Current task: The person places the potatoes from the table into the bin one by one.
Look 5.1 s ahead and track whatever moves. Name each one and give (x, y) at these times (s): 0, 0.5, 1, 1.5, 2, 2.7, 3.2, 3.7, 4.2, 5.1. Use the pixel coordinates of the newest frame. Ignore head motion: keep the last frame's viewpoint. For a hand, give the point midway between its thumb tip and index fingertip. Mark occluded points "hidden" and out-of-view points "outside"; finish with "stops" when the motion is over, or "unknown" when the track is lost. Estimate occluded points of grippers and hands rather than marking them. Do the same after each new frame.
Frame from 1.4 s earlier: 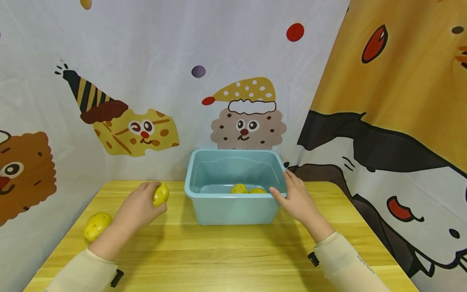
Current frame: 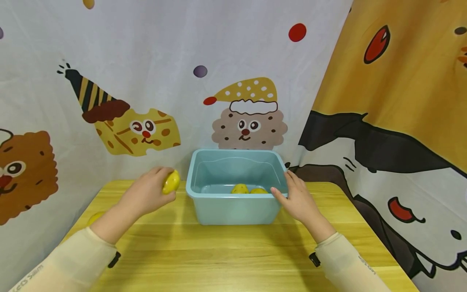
yellow potato: (171, 182) (176, 177) (184, 175) (188, 172) (197, 172) (203, 175) (205, 175) (205, 175) (206, 174) (221, 193)
left hand: (173, 182) (179, 177) (189, 175) (193, 172) (201, 172) (208, 174) (212, 173) (213, 172) (215, 171) (218, 170)

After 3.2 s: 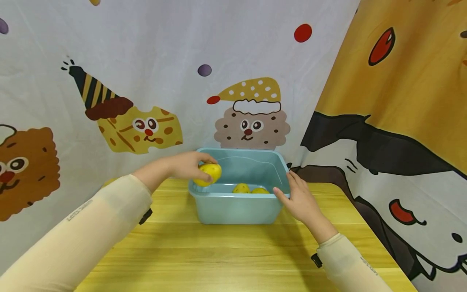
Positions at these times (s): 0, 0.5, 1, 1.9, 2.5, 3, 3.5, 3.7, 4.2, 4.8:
yellow potato: (208, 174) (208, 174) (209, 174) (223, 192) hidden hidden hidden hidden hidden hidden

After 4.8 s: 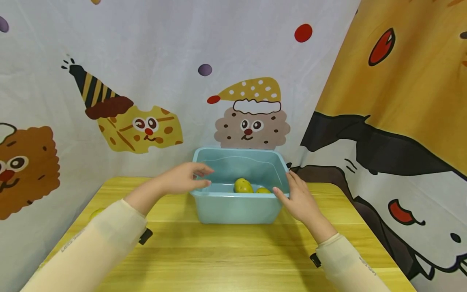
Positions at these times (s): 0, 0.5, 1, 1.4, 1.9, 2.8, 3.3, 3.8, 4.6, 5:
left hand: (213, 179) (209, 179) (203, 181) (200, 181) (193, 184) (178, 189) (167, 192) (148, 192) (123, 197) (116, 199)

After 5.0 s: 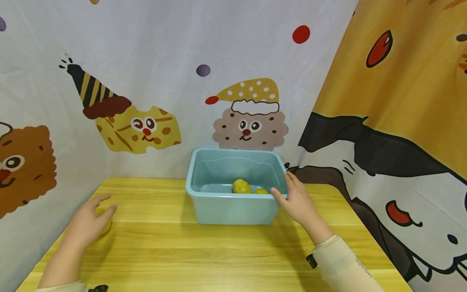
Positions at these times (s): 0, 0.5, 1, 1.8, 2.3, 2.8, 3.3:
yellow potato: (101, 221) (101, 221) (101, 222) (103, 219) (108, 219) (110, 219) (112, 219)
left hand: (113, 199) (107, 205) (106, 208) (105, 214) (110, 214) (113, 215) (116, 215)

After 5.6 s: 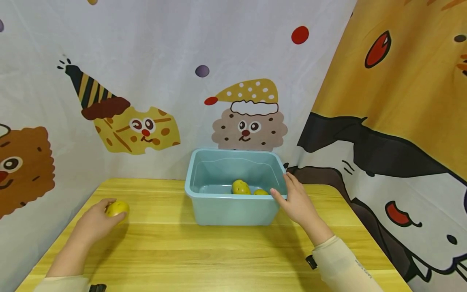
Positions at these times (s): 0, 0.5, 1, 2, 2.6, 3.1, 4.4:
yellow potato: (117, 211) (121, 207) (126, 202) (137, 189) (146, 183) (155, 180) (174, 174)
left hand: (120, 205) (124, 202) (131, 198) (143, 185) (151, 180) (160, 178) (180, 173)

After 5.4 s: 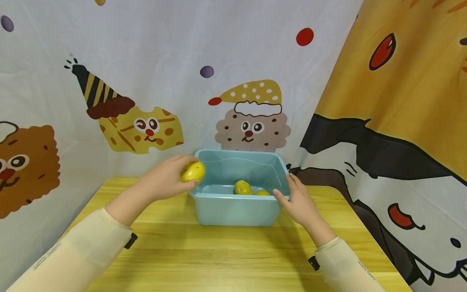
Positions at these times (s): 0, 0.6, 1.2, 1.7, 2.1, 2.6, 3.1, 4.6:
yellow potato: (193, 173) (200, 174) (205, 173) (208, 175) (208, 176) (209, 175) (210, 175) (216, 193)
left hand: (199, 172) (206, 174) (211, 173) (214, 174) (214, 174) (216, 173) (219, 172) (221, 173)

